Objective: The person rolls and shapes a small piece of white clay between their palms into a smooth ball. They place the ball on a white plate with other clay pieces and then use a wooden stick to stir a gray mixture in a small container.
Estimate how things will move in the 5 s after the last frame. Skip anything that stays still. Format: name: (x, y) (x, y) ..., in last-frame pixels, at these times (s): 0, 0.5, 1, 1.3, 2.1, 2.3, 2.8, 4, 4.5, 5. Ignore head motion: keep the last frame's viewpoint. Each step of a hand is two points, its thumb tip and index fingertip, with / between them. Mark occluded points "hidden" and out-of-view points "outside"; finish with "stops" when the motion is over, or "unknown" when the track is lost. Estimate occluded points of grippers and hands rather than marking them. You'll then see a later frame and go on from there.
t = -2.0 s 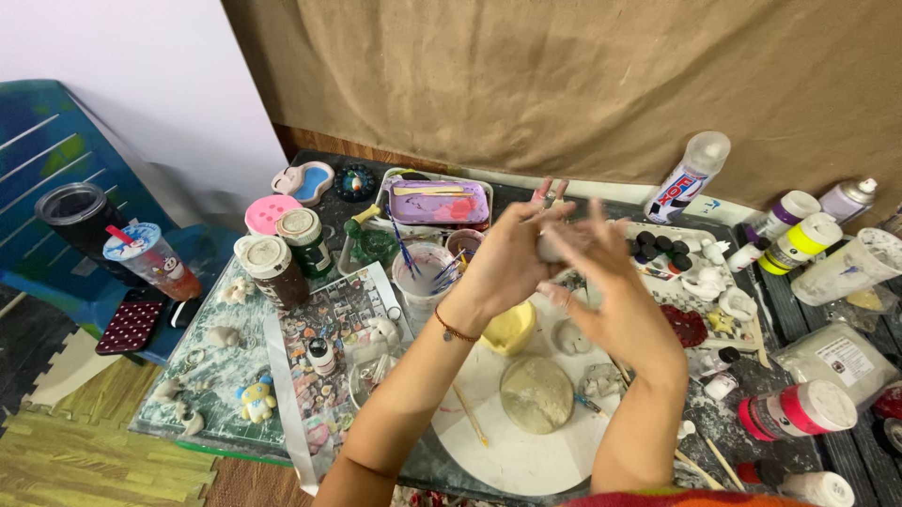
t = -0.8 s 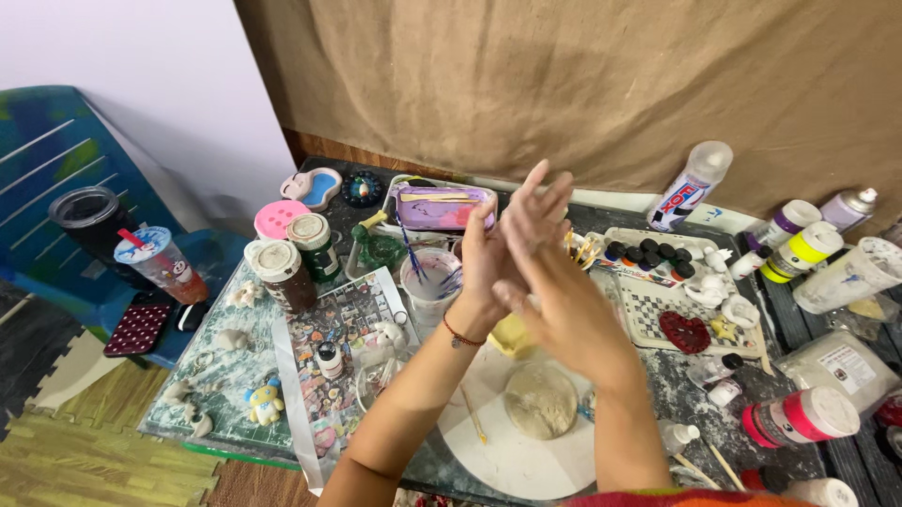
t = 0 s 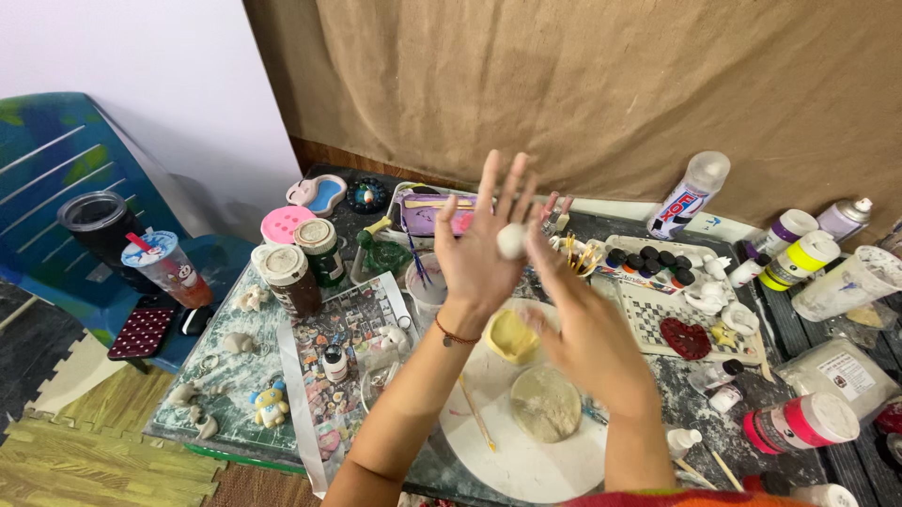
small gray-white clay ball: (512, 241) (498, 249) (503, 244) (504, 239) (496, 253) (502, 253) (513, 254) hidden hidden (531, 272)
left hand: (455, 198)/(500, 151) (453, 201)/(494, 160) (453, 197)/(496, 158) (497, 202)/(510, 165) (434, 221)/(451, 153) (449, 202)/(481, 159) (475, 220)/(492, 162) (523, 248)/(561, 185) (512, 224)/(547, 186) (480, 220)/(509, 157)
right hand: (515, 307)/(534, 227) (504, 309)/(514, 237) (515, 296)/(523, 227) (536, 229)/(513, 181) (520, 235)/(506, 142) (456, 268)/(451, 165) (531, 238)/(517, 136) (539, 327)/(554, 228) (531, 306)/(538, 220) (550, 271)/(552, 187)

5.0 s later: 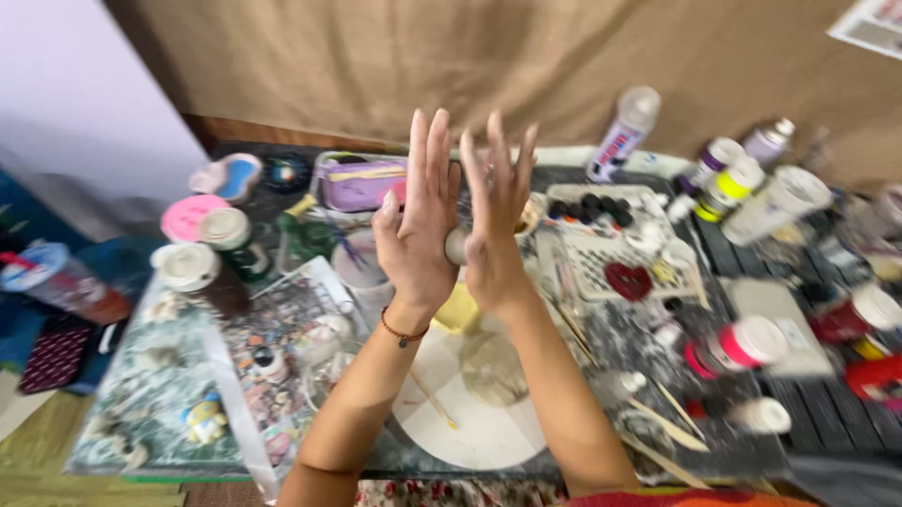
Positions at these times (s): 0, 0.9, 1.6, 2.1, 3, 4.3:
small gray-white clay ball: (458, 246) (429, 246) (422, 229) hidden hidden (454, 247)
left hand: (391, 198)/(420, 119) (398, 186)/(430, 124) (375, 180)/(414, 117) (386, 173)/(427, 122) (367, 177)/(396, 119) (405, 208)/(425, 127)
right hand: (475, 245)/(469, 148) (447, 238)/(439, 110) (430, 211)/(421, 96) (394, 217)/(381, 118) (376, 275)/(357, 174) (472, 235)/(445, 132)

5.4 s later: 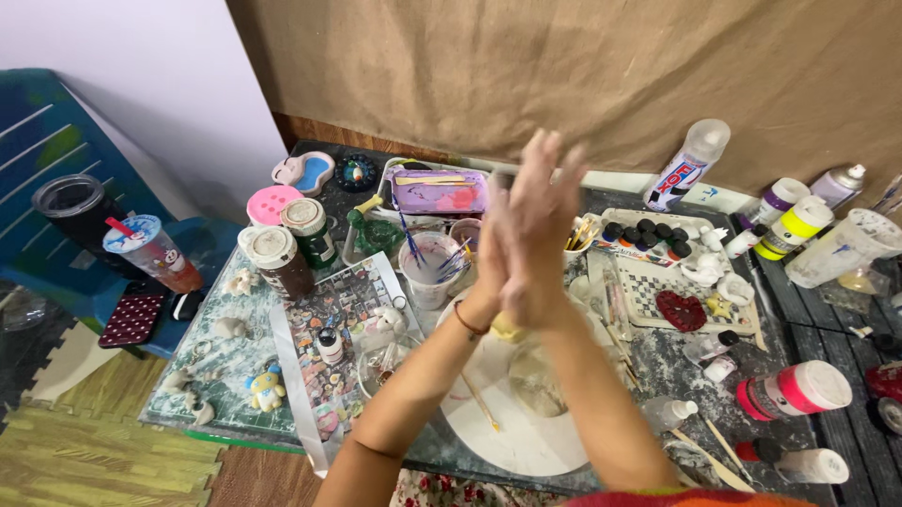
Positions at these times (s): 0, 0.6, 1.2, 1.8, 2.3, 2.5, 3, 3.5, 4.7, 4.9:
small gray-white clay ball: hidden (562, 260) (531, 262) (537, 258) (541, 255) (543, 254) (549, 259) (581, 289) (615, 255) (660, 250)
left hand: (507, 197)/(531, 140) (540, 223)/(574, 171) (488, 191)/(539, 145) (472, 189)/(512, 149) (485, 199)/(528, 166) (489, 226)/(519, 158) (488, 211)/(523, 144) (567, 250)/(587, 188) (605, 173)/(612, 99) (641, 195)/(667, 118)
right hand: (508, 284)/(511, 172) (590, 233)/(623, 143) (533, 196)/(545, 123) (470, 280)/(473, 178) (499, 248)/(522, 163) (569, 230)/(586, 126) (553, 258)/(560, 150) (620, 270)/(643, 168) (653, 270)/(685, 167) (751, 212)/(798, 97)

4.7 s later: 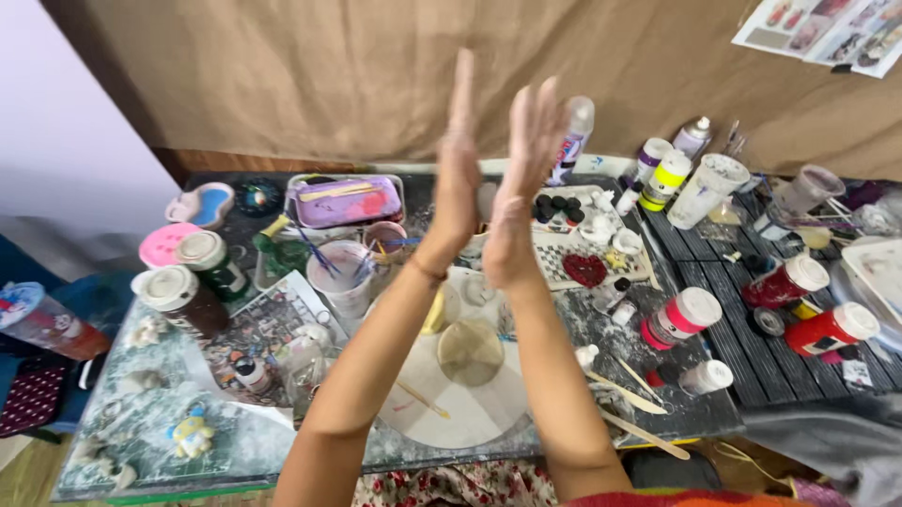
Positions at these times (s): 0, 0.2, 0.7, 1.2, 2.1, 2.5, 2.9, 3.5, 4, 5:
small gray-white clay ball: (488, 201) (523, 190) (520, 278) (479, 328) (468, 332) (473, 343) (471, 335) (473, 349) (406, 274) hidden
purple paint-stained tray with wooden sticks: (345, 201) (345, 201) (345, 201) (345, 201) (345, 201) (345, 201) (345, 201) (345, 201) (345, 201) (345, 147)
left hand: (462, 130)/(460, 65) (495, 144)/(510, 75) (493, 251)/(515, 194) (444, 315)/(464, 244) (441, 310)/(452, 247) (448, 331)/(466, 260) (449, 312)/(458, 257) (441, 317)/(457, 258) (387, 237)/(420, 254) (291, 168)/(285, 165)
right hand: (512, 205)/(525, 114) (570, 139)/(591, 39) (557, 236)/(572, 153) (505, 304)/(517, 217) (491, 304)/(498, 219) (498, 327)/(516, 237) (485, 313)/(498, 228) (483, 345)/(495, 259) (388, 182)/(390, 128) (369, 178)/(355, 116)

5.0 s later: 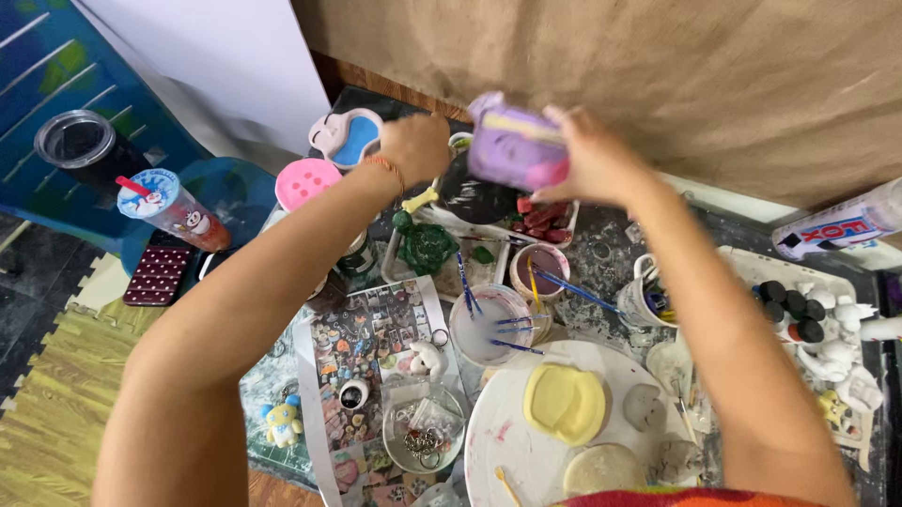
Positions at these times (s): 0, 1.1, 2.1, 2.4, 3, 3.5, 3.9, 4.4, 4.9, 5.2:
small gray-white clay ball: hidden hidden (726, 236) hidden hidden hidden hidden hidden hidden outside
purple paint-stained tray with wooden sticks: (519, 149) (540, 135) (538, 208) stops
left hand: (439, 147)/(432, 137) (441, 168)/(445, 158) (767, 136)/(823, 188) (883, 422)/outside (716, 473)/(747, 358) (664, 476)/(701, 373) (744, 501)/(720, 359) outside/(855, 398) (769, 478)/(807, 374) (707, 484)/(752, 359)
right hand: (535, 207)/(549, 111) (539, 185)/(566, 96) (834, 198)/(787, 150) outside outside/(824, 497) outside outside outside outside outside

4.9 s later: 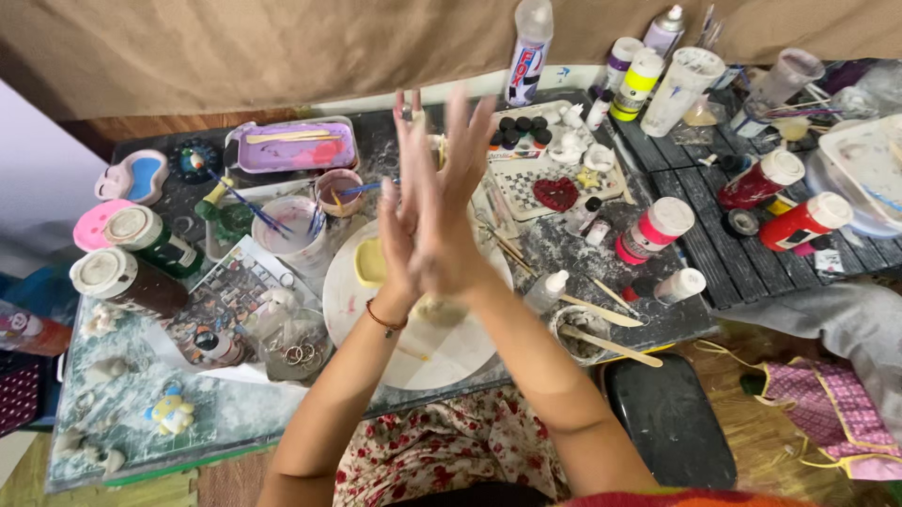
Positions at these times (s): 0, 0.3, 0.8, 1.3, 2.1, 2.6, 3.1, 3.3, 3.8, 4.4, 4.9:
small gray-white clay ball: hidden (409, 253) (407, 275) (410, 280) (425, 290) (398, 313) (404, 320) (422, 322) (435, 318) (413, 336) (449, 320)
left hand: (387, 174)/(418, 122) (339, 188)/(354, 118) (361, 206)/(363, 145) (383, 228)/(377, 165) (408, 280)/(396, 202) (376, 279)/(368, 197) (369, 302)/(380, 206) (403, 334)/(422, 237) (414, 339)/(438, 242) (368, 309)/(387, 214) (423, 320)/(455, 243)
right hand: (421, 252)/(442, 139) (414, 291)/(419, 176) (415, 305)/(407, 200) (446, 292)/(446, 197) (396, 271)/(421, 202) (439, 326)/(445, 215) (455, 317)/(438, 207) (494, 294)/(458, 195) (505, 261)/(463, 185) (453, 329)/(425, 239) (527, 267)/(494, 186)

